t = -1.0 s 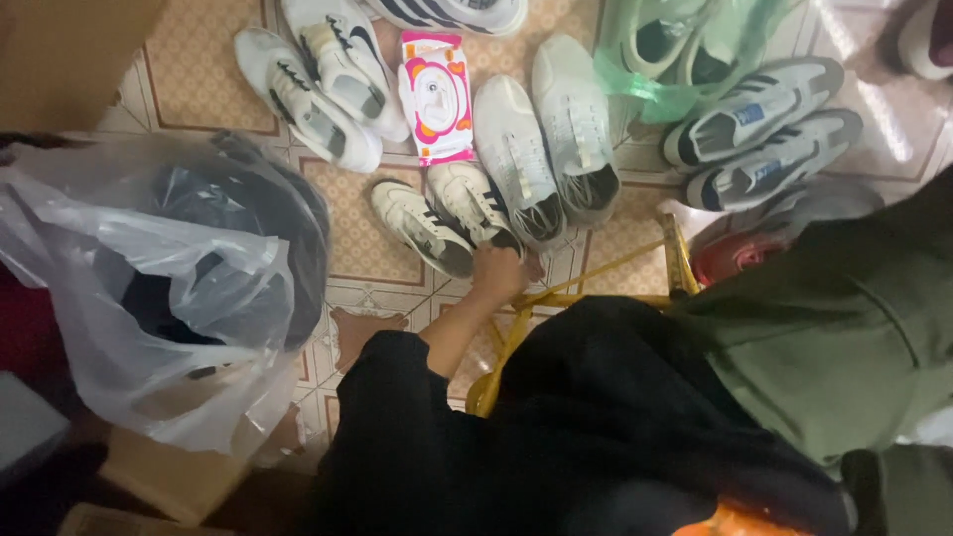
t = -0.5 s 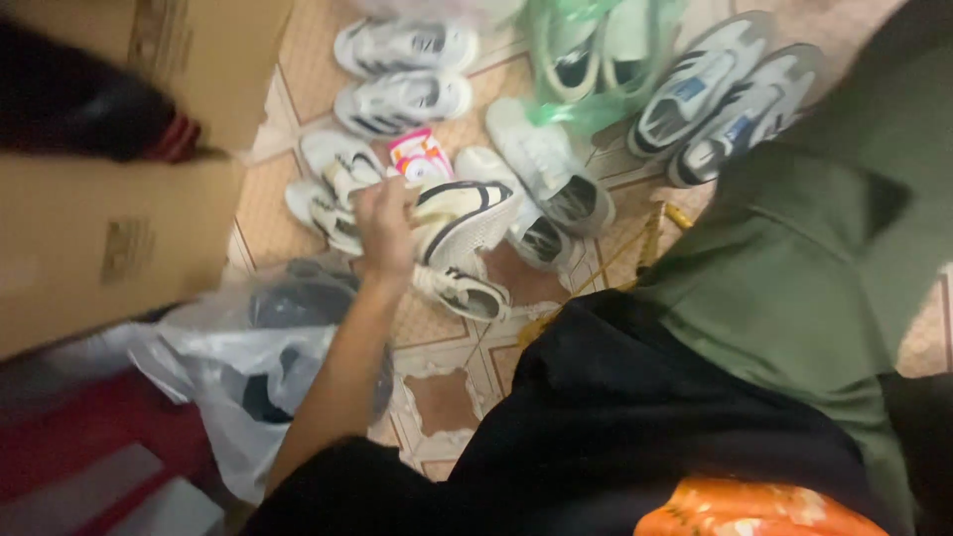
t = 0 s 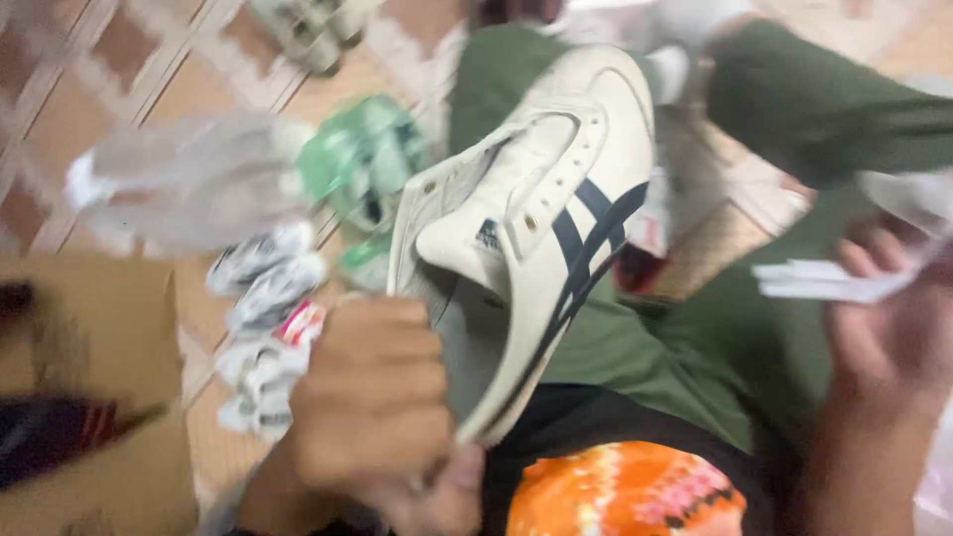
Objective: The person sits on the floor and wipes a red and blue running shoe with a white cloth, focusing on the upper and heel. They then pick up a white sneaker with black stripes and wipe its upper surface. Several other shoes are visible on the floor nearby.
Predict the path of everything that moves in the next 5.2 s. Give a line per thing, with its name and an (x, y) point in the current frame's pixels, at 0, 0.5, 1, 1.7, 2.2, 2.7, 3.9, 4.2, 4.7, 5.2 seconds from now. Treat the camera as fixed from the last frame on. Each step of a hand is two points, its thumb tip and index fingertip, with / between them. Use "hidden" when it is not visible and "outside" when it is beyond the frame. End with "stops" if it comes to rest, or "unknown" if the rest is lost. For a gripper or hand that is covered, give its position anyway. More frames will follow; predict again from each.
cream sneaker with black stripes: (529, 238) (800, 340) (663, 345) (732, 344) (712, 298) (697, 308) (682, 282) (676, 295) (681, 329) (602, 333)
white wiping cloth: (879, 246) outside (903, 213) (910, 240) (755, 271) (760, 293) (702, 311) (660, 344) (675, 341) (718, 331)
left hand: (471, 454)/(387, 457) outside (579, 502)/(509, 510) outside (601, 460)/(495, 470) (589, 442)/(493, 455) (615, 342)/(521, 377) (604, 350)/(511, 381) (615, 394)/(517, 408) (503, 407)/(473, 438)
right hand: outside/(950, 232) outside (942, 248)/(921, 210) (882, 296)/(932, 213) (763, 312)/(786, 253) (736, 336)/(773, 288) (701, 348)/(682, 298) (673, 367)/(654, 346) (690, 366)/(666, 335) (712, 336)/(732, 321)

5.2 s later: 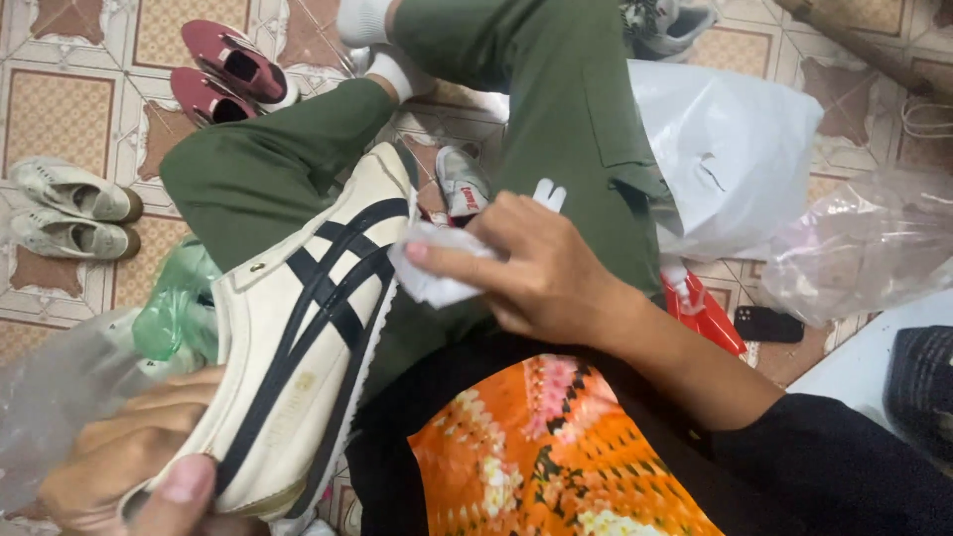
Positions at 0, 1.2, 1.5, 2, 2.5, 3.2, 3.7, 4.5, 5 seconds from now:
cream sneaker with black stripes: (305, 335) (297, 307) (277, 312) (247, 291) (321, 189) (310, 180) (289, 212) (244, 227) (199, 226)
white wiping cloth: (436, 265) (435, 345) (418, 379) (412, 365) (447, 204) (434, 182) (439, 229) (444, 270) (440, 255)
left hand: (215, 450)/(232, 487) (276, 372)/(239, 437) (255, 377)/(226, 440) (237, 329)/(240, 413) (290, 122)/(289, 205) (219, 126)/(251, 104) (152, 148)/(216, 112) (59, 184)/(102, 122) outside
right hand: (453, 268)/(420, 255) (458, 349)/(409, 340) (446, 380)/(391, 379) (434, 358)/(394, 364) (462, 223)/(422, 208) (445, 203)/(421, 177) (453, 251)/(414, 228) (454, 280)/(423, 271) (458, 262)/(430, 255)

